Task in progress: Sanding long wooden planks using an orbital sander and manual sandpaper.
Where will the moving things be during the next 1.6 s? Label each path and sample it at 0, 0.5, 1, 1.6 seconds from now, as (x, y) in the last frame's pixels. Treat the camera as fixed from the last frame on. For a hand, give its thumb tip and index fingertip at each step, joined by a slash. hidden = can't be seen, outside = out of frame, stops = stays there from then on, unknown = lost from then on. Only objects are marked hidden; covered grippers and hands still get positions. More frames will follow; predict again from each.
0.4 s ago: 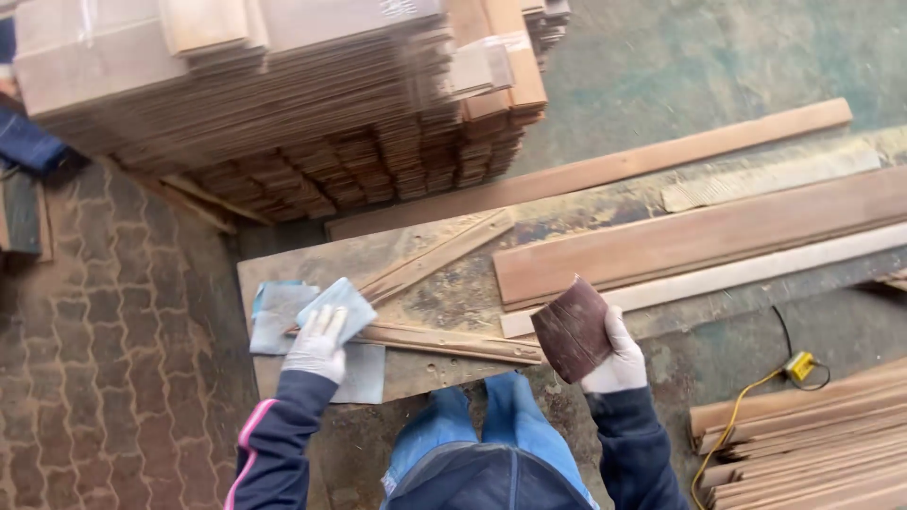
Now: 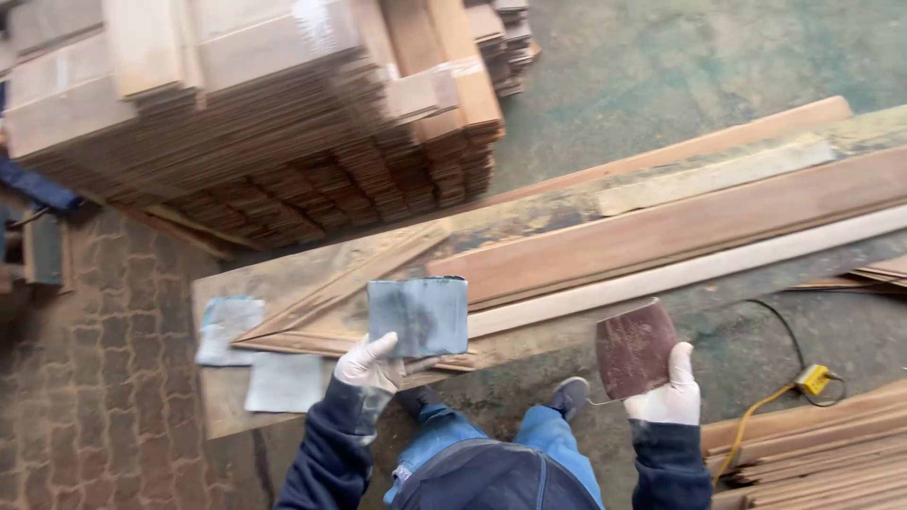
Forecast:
light blue sanding pad: (418, 316) (634, 242) (618, 218) (679, 185)
maroon sandpaper piece: (636, 350) (853, 346) outside outside
left hand: (392, 337)/(406, 308) (610, 278)/(638, 241) (632, 248)/(630, 197) (685, 198)/(692, 181)
right hand: (690, 345)/(659, 321) (896, 351)/(854, 332) outside outside

